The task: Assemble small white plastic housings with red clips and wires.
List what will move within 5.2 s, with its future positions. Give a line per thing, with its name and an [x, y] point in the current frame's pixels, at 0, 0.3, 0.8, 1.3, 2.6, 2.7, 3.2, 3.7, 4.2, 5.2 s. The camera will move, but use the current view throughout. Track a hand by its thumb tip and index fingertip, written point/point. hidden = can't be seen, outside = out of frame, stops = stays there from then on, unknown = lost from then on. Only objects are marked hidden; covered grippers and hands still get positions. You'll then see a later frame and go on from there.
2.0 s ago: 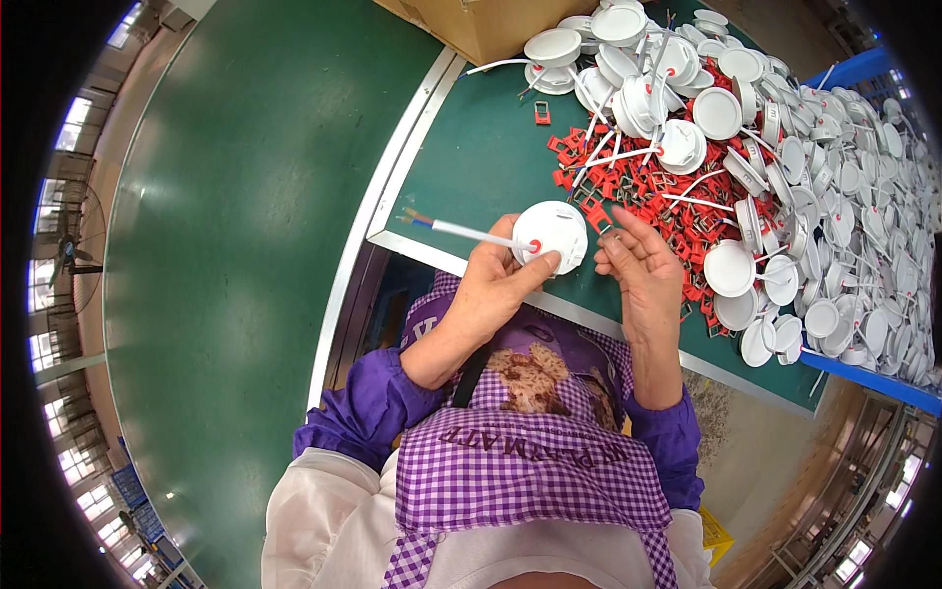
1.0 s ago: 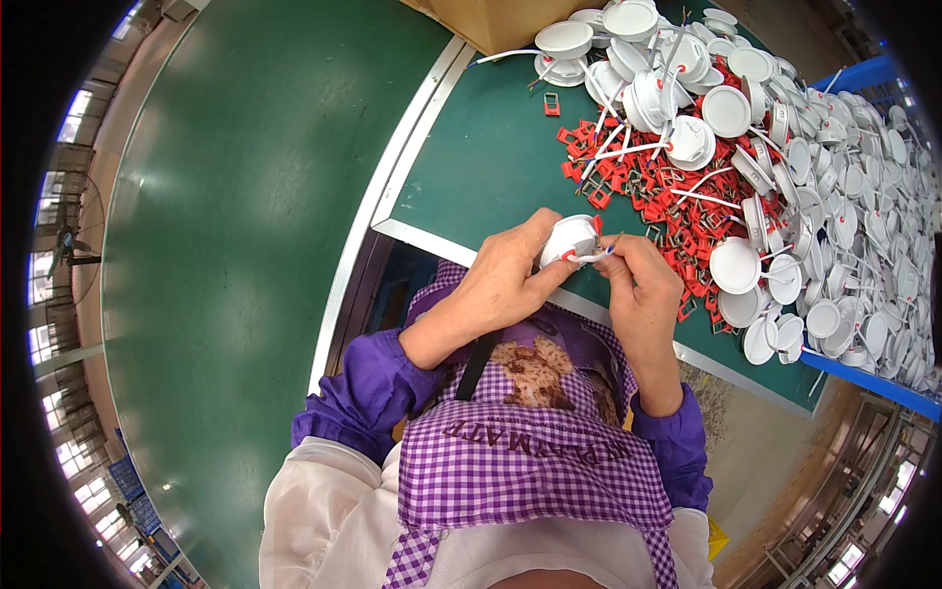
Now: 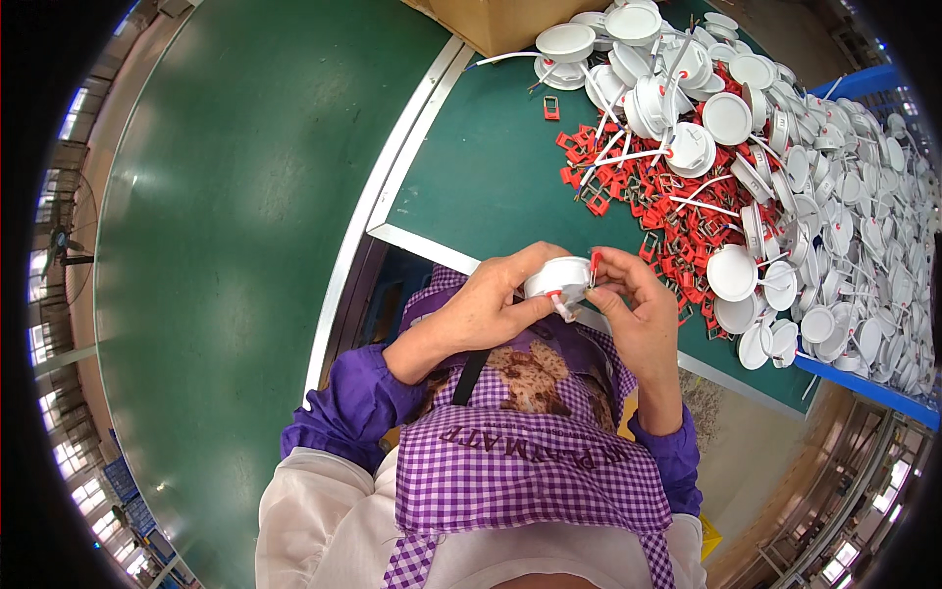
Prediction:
white round housing with wire: [559, 281] [540, 268] hidden hidden hidden hidden hidden hidden hidden hidden
red spring clip: [595, 264] [575, 247] hidden hidden hidden hidden hidden hidden hidden hidden
white round housing with wire: [643, 110] [643, 110] [643, 110] [646, 102] [570, 211] [572, 214] [570, 237] [577, 238] [567, 262] [480, 221]
red spring clip: hidden hidden hidden [595, 231] [613, 238] [634, 227] [608, 230] [610, 227] [606, 247] [504, 267]
left hand: [560, 300]/[572, 262] [543, 280]/[552, 248] outside [642, 124]/[625, 80] [566, 243]/[566, 211] [566, 245]/[563, 212] [577, 244]/[573, 224] [587, 257]/[578, 228] [570, 283]/[572, 251] [470, 216]/[479, 196]
right hand: [588, 288]/[598, 248] [590, 259]/[590, 225] [593, 230]/[600, 223] [596, 244]/[603, 226] [618, 243]/[616, 228] [636, 236]/[635, 219] [616, 250]/[617, 237] [615, 251]/[622, 239] [595, 276]/[613, 230] [599, 240]/[600, 218]

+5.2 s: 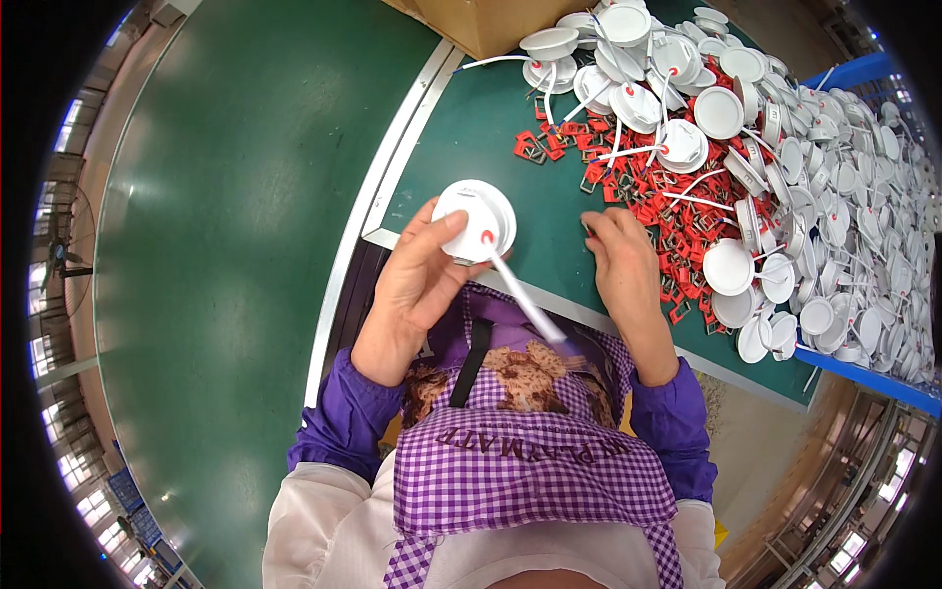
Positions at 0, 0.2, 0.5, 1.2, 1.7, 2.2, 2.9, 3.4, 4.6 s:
white round housing with wire: [474, 222] [487, 233] [505, 245] [553, 254] [557, 247] [561, 244] [564, 242] [565, 241] [552, 55]
red spring clip: [499, 268] [478, 273] [490, 269] [514, 262] [521, 263] hidden hidden hidden hidden
red spring clip: [592, 230] [600, 237] [605, 236] [593, 249] [593, 240] [593, 235] [593, 232] [596, 232] hidden
left hand: [464, 217]/[472, 197] [477, 227]/[491, 205] [514, 255]/[508, 227] [564, 270]/[560, 250] [570, 263]/[564, 244] [568, 263]/[564, 238] unknown
right hand: [595, 238]/[594, 216] [601, 251]/[597, 232] [603, 258]/[612, 243] [599, 251]/[599, 235] [600, 261]/[600, 248] [602, 256]/[601, 245] [603, 256]/[602, 240] [599, 255]/[602, 243] [643, 248]/[656, 231]

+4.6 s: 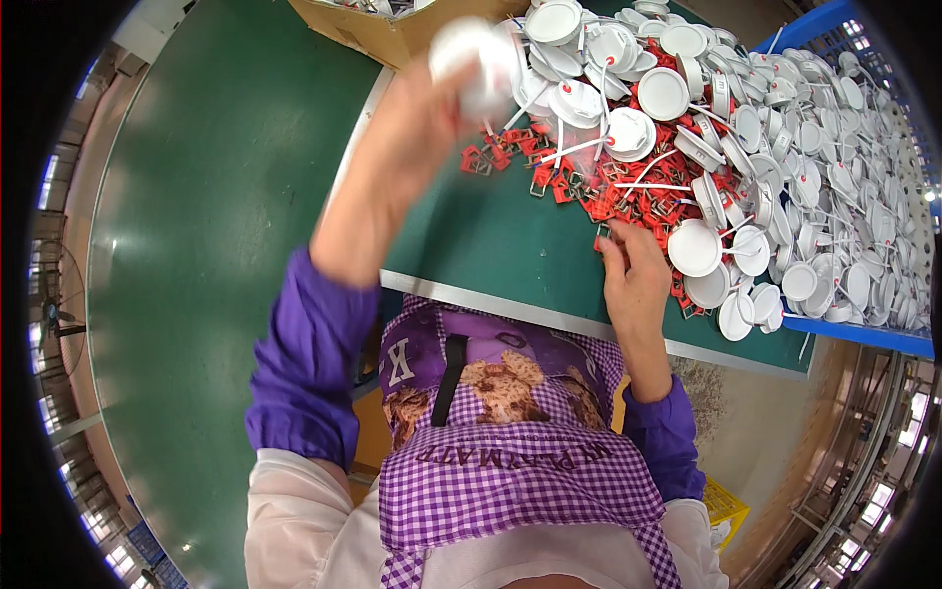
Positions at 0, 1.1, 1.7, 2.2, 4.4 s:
white round housing with wire: [629, 134] [563, 184] [521, 165] [487, 224] [523, 263]
red spring clip: hidden hidden hidden [585, 194] [550, 249]
left hand: [475, 70]/[486, 58] [517, 182]/[542, 156] [522, 189]/[524, 161] [487, 228]/[489, 212] [522, 282]/[517, 255]
right hand: [602, 243]/[613, 224] [600, 217]/[605, 200] [600, 206]/[606, 199] [595, 207]/[597, 191] [557, 270]/[559, 244]

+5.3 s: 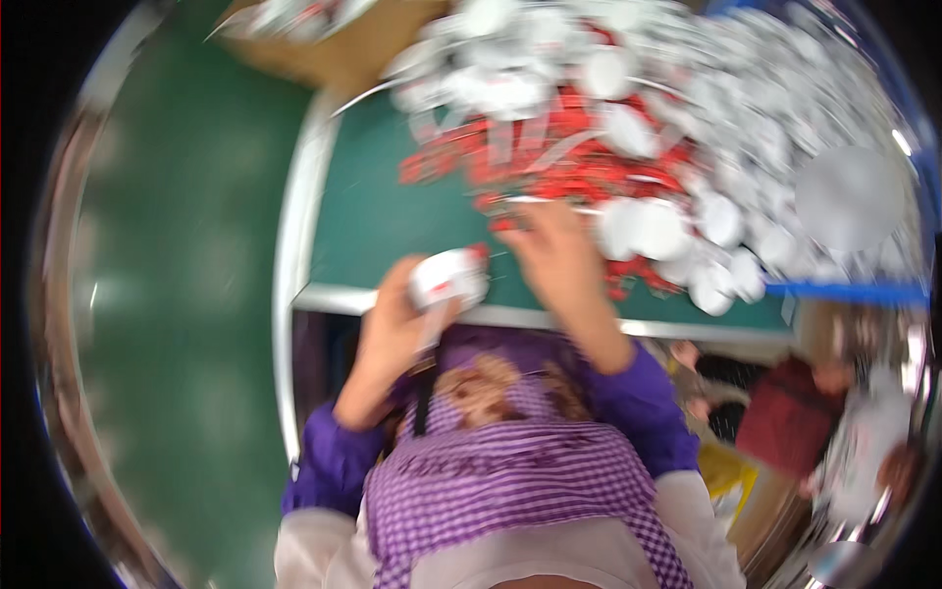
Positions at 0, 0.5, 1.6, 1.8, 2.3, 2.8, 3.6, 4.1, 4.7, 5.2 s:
white round housing with wire: [449, 281] [416, 275] [429, 267] [426, 272] [431, 271] [432, 266] [436, 264] stops
red spring clip: [478, 258] [437, 251] [454, 251] [454, 257] [458, 259] [460, 253] [463, 250] stops
left hand: [455, 303]/[440, 272] [421, 286]/[407, 250] [425, 269]/[417, 238] [425, 275]/[417, 243] [427, 272]/[425, 244] [432, 268]/[426, 238] [434, 265]/[430, 236] [438, 268]/[431, 238] [439, 265]/[433, 238] [439, 259]/[435, 233]
right hand: [504, 242]/[514, 223] [474, 221]/[477, 204] [460, 237]/[466, 226] [455, 233]/[468, 228] [457, 235]/[469, 227] [459, 229]/[472, 225] [459, 225]/[470, 219] [460, 228]/[473, 225] stops

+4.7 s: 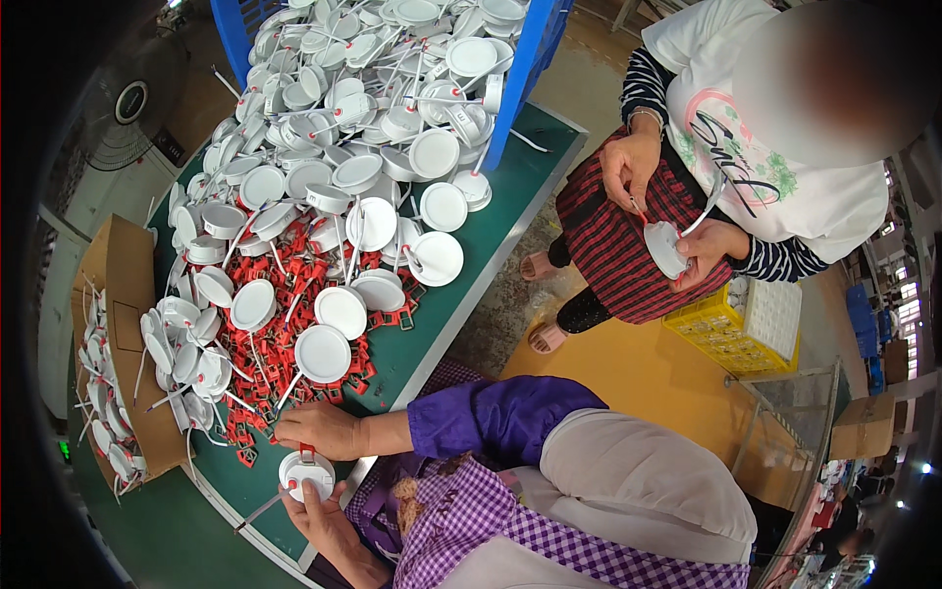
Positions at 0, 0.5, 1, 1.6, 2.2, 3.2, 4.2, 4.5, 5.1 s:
white round housing with wire: [306, 476] [304, 474] [302, 472] [300, 472] [296, 469] [319, 460] [305, 469] [309, 463] [330, 475]
red spring clip: hidden hidden hidden hidden hidden [275, 430] [296, 449] [297, 443] [319, 450]
left hand: [301, 481]/[290, 466] [296, 479]/[286, 463] [294, 476]/[284, 461] [293, 475]/[283, 460] [290, 476]/[281, 460] [325, 468]/[308, 456] [317, 468]/[298, 457] [319, 461]/[299, 451] [343, 479]/[325, 466]
right hand: [291, 445]/[290, 437] [288, 442]/[289, 434] [291, 441]/[289, 431] [287, 439]/[288, 431] [289, 439]/[285, 432] [279, 424]/[273, 416] [312, 449]/[298, 442] [316, 450]/[306, 442] [336, 458]/[314, 431]

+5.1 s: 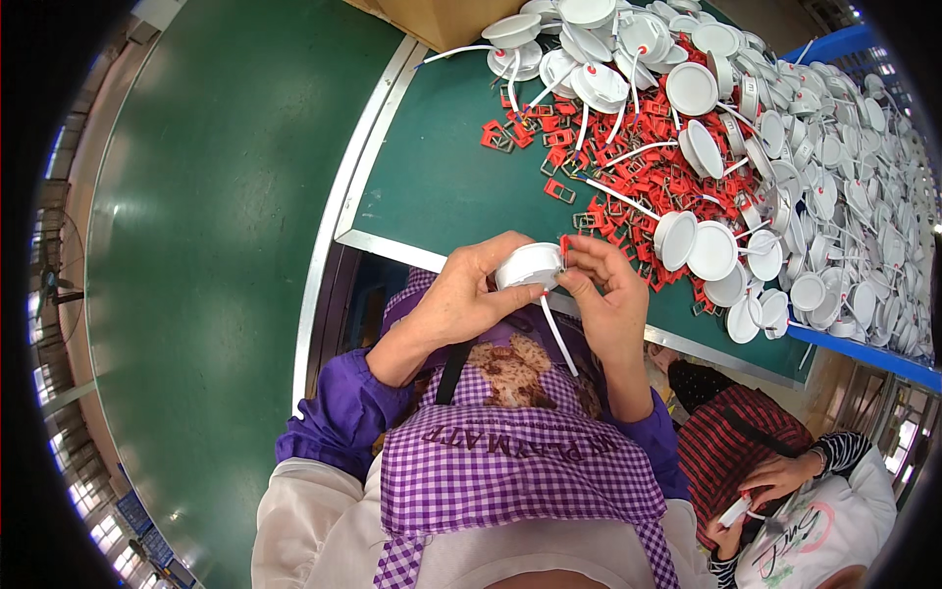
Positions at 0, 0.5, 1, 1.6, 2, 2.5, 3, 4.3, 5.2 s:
white round housing with wire: [530, 268] [483, 231] hidden hidden hidden hidden hidden hidden hidden
red spring clip: [564, 250] [508, 200] hidden hidden hidden hidden hidden hidden hidden
white round housing with wire: [511, 31] [511, 31] [511, 31] [515, 31] [482, 34] [528, 229] [543, 234] [535, 283] [503, 225]
red spring clip: [559, 191] [557, 188] [555, 200] [543, 251] [544, 244] [564, 209] [568, 217] [567, 266] hidden
left hand: [544, 293]/[547, 263] [499, 241]/[495, 215] outside [504, 51]/[506, 26] [494, 60]/[482, 39] [534, 235]/[529, 221] [551, 248]/[539, 218] [542, 302]/[542, 276] [503, 245]/[494, 207]
right hand: [559, 273]/[575, 234] [567, 211]/[572, 191] [559, 221]/[563, 213] [546, 268]/[554, 261] [552, 256]/[558, 250] [574, 224]/[581, 210] [578, 246]/[581, 229] [564, 288]/[567, 248] [592, 217]/[595, 205]

